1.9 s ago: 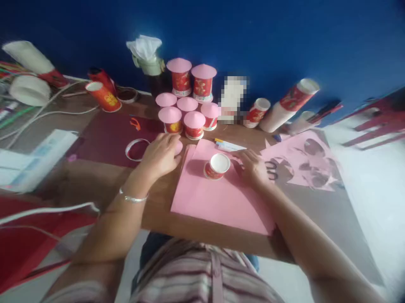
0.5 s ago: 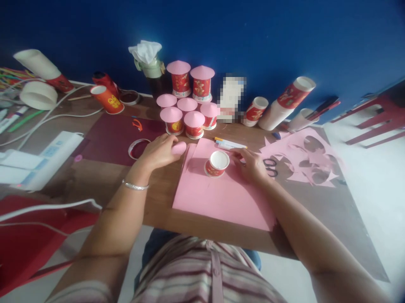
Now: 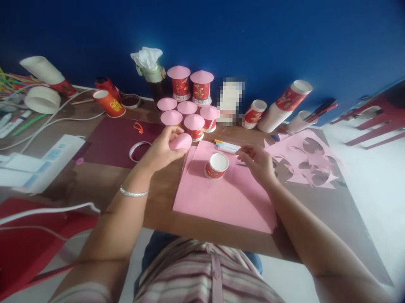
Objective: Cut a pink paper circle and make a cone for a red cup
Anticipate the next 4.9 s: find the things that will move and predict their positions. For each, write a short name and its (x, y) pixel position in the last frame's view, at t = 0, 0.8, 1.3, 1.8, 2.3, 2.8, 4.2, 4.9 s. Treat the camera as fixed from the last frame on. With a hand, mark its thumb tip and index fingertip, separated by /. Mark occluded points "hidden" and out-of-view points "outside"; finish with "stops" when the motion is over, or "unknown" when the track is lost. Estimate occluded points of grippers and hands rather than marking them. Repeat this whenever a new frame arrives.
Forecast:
pink paper cone: (181, 142) (226, 156) (222, 160) stops
left hand: (186, 150)/(182, 134) (224, 154)/(216, 140) (217, 155)/(208, 152) (218, 157)/(204, 163) (216, 157)/(204, 163) (216, 158)/(204, 162) (216, 160)/(205, 162) (216, 164)/(204, 165)
right hand: (237, 152)/(239, 148) (239, 158)/(242, 167) (230, 158)/(235, 168) (228, 159)/(234, 168) (227, 160)/(233, 170) (225, 163)/(233, 171) (226, 165)/(231, 171) (224, 168)/(230, 172)

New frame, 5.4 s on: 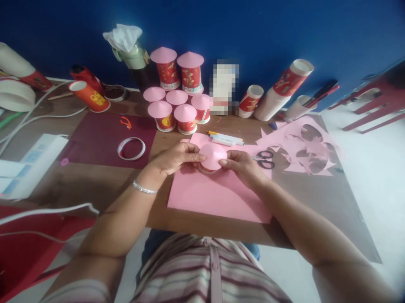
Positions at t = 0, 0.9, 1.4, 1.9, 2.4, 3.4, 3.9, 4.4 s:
left hand: (208, 158)/(196, 160) (216, 167)/(219, 146) (210, 150)/(207, 140) (208, 143)/(207, 141) (212, 142)/(201, 155) (213, 145)/(208, 156) unknown
right hand: (218, 161)/(225, 166) (214, 164)/(212, 146) (216, 163)/(214, 143) (221, 162)/(219, 140) (213, 164)/(210, 144) (225, 152)/(221, 138) (228, 149)/(225, 135) (218, 165)/(216, 143)

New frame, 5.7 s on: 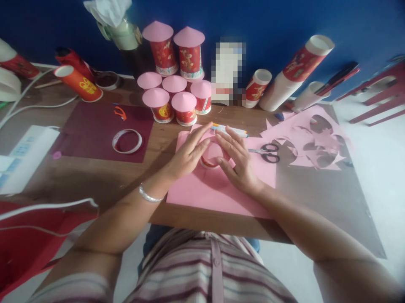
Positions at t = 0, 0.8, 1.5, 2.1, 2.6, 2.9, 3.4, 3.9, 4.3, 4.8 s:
pink paper cone: (213, 151) (213, 150) (216, 150) (218, 146) (218, 148) (216, 149) (218, 148) stops
left hand: (210, 141)/(216, 123) (213, 157)/(218, 128) (213, 172)/(219, 132) (223, 167)/(212, 139) (215, 168)/(211, 121) (210, 143)/(208, 120) (228, 157)/(227, 127) (230, 156)/(236, 137) (228, 155)/(236, 136) (232, 157)/(238, 136)
right hand: (216, 159)/(214, 133) (212, 163)/(227, 124) (238, 142)/(241, 121) (236, 141)/(240, 123) (218, 162)/(238, 119) (215, 160)/(234, 119) (241, 141)/(249, 118) (240, 138)/(250, 117) (236, 138)/(241, 123) (230, 143)/(233, 130)

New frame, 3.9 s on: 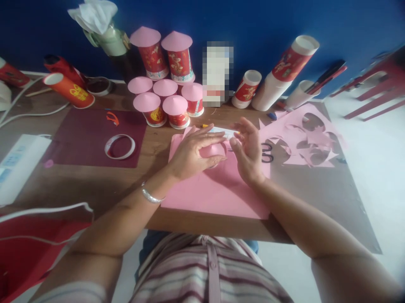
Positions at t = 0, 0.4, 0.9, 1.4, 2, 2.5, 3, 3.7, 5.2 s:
left hand: (222, 158)/(228, 139) (221, 157)/(227, 138) (224, 159)/(230, 138) (223, 159)/(229, 138) (224, 160)/(225, 119) (225, 162)/(223, 120) (214, 165)/(209, 125) (201, 134)/(199, 132) (204, 144)/(203, 138)
right hand: (231, 140)/(240, 118) (227, 140)/(232, 125) (220, 145)/(224, 132) (222, 141)/(223, 132) (223, 137)/(222, 132) (223, 136)/(223, 130) (212, 158)/(229, 119) (208, 162)/(228, 122) (205, 162)/(221, 123)

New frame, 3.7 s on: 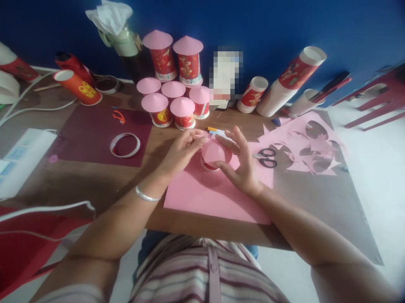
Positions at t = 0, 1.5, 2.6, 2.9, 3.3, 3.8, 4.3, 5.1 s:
left hand: (209, 136)/(205, 135) (211, 147)/(209, 140) (220, 164)/(222, 131) (219, 164)/(222, 133) (215, 158)/(222, 133) (210, 145)/(212, 128) (216, 157)/(214, 127) (219, 163)/(217, 129)
right hand: (214, 164)/(237, 126) (211, 164)/(230, 126) (218, 164)/(237, 132) (219, 162)/(238, 132) (218, 163)/(237, 132) (226, 151)/(236, 123) (221, 161)/(237, 124) (218, 164)/(235, 125)

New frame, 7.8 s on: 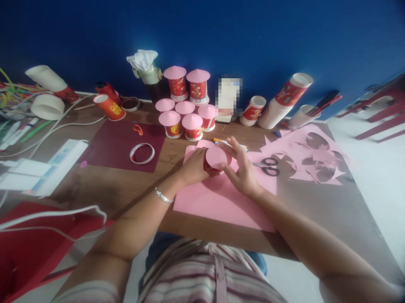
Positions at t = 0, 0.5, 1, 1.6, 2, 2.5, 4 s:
left hand: (221, 171)/(220, 160) (193, 153)/(191, 140) (198, 137)/(184, 136) (199, 137)/(185, 131) (199, 136)/(185, 133) (199, 136)/(185, 135) (227, 175)/(228, 163)
right hand: (220, 165)/(231, 137) (239, 154)/(248, 136) (235, 156)/(242, 138) (233, 157)/(236, 140) (233, 158)/(234, 141) (232, 159)/(231, 143) (218, 171)/(232, 133)

